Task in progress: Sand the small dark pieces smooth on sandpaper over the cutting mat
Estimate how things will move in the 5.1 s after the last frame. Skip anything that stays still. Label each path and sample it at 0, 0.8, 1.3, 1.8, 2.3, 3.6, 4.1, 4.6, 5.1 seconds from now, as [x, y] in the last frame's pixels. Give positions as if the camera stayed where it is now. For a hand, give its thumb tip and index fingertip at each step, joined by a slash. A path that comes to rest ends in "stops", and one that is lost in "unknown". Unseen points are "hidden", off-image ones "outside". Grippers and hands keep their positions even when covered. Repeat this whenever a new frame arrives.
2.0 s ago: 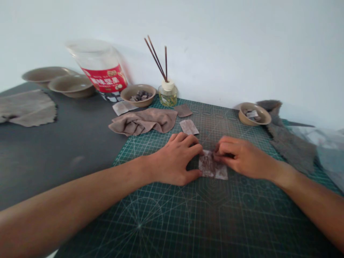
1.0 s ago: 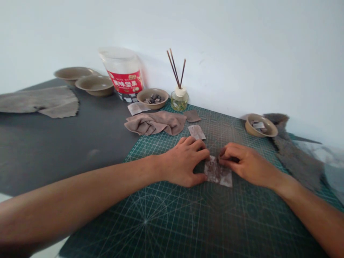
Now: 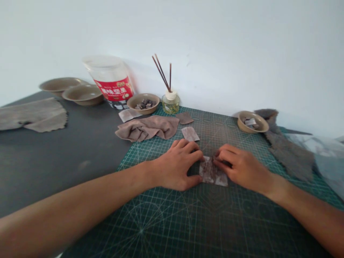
small dark piece: [213, 159] [208, 175] [211, 157] [211, 176] [214, 158] [213, 171] hidden hidden hidden
left hand: [201, 182]/[203, 163] [200, 181]/[203, 164] [200, 181]/[203, 164] [201, 181]/[202, 163] [200, 181]/[203, 163] [203, 175]/[205, 162] [202, 160]/[204, 151] [210, 183]/[211, 169] [212, 200]/[208, 179]
right hand: [214, 166]/[216, 169] [212, 172]/[215, 177] [214, 167]/[217, 171] [214, 175]/[219, 179] [215, 169]/[220, 173] [216, 177]/[218, 177] [216, 171]/[213, 167] [213, 187]/[210, 178] [215, 186]/[210, 184]

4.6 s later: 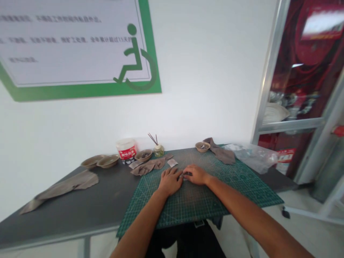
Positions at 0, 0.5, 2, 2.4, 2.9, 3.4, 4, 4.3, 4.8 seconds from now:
small dark piece: hidden hidden [183, 176] [185, 170] [183, 175] [189, 172] [185, 167] [183, 170] [187, 174]
right hand: [183, 176]/[182, 174] [186, 178]/[184, 179] [187, 176]/[188, 177] [186, 174]/[188, 175] [186, 174]/[187, 176] [189, 175]/[191, 176] [187, 172]/[189, 173] [186, 172]/[187, 174] [188, 175]/[189, 176]

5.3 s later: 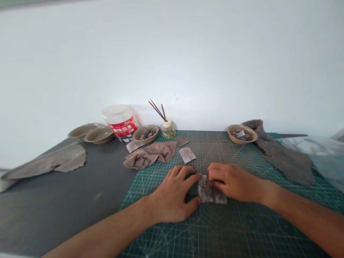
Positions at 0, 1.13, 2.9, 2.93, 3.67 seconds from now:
small dark piece: [209, 180] [209, 194] [214, 195] stops
left hand: [198, 202]/[204, 177] [199, 202]/[204, 177] [201, 159]/[202, 154] [199, 158]/[200, 154] [180, 150]/[182, 147]
right hand: [215, 186]/[217, 190] [212, 191]/[215, 192] [230, 152]/[224, 149] [231, 152]/[225, 149] [264, 146]/[254, 143]

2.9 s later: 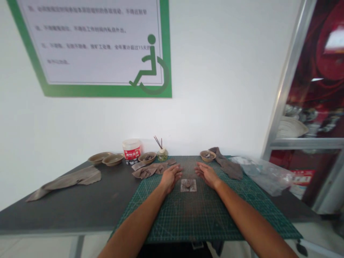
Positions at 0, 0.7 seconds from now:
left hand: [181, 166]/[182, 165] [170, 164]/[172, 164]
right hand: [199, 163]/[197, 163] [214, 158]/[211, 158]

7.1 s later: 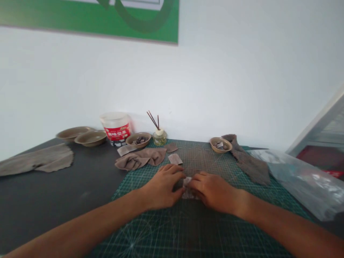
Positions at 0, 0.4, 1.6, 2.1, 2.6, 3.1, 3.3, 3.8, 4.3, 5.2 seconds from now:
small dark piece: hidden hidden [189, 185] [191, 182] [192, 180] [189, 194] [188, 184] [190, 185] [193, 187] [195, 193]
left hand: [184, 190]/[188, 182] [182, 194]/[186, 186] [180, 197]/[186, 183] stops
right hand: [193, 191]/[188, 190] [193, 193]/[191, 194] [192, 190]/[193, 193] [191, 193]/[193, 196] [195, 186]/[198, 188] [191, 194]/[195, 196] [189, 189]/[193, 191] [187, 196]/[192, 198] [193, 193]/[198, 194] [194, 195]/[197, 195]

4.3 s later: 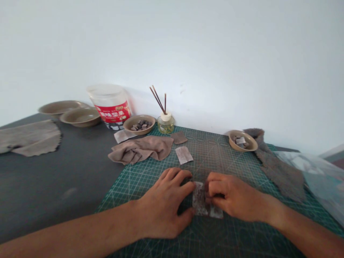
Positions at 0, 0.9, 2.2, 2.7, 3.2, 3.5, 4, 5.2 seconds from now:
small dark piece: [206, 197] [210, 207] [198, 203] [211, 209] [204, 186] [202, 187] [204, 206] [204, 183]
right hand: [206, 204]/[213, 208] [207, 208]/[212, 210] [205, 202]/[211, 205] [209, 213]/[215, 215] [208, 196]/[213, 200] [205, 194]/[211, 197] [205, 206]/[210, 210] [208, 193]/[212, 198]

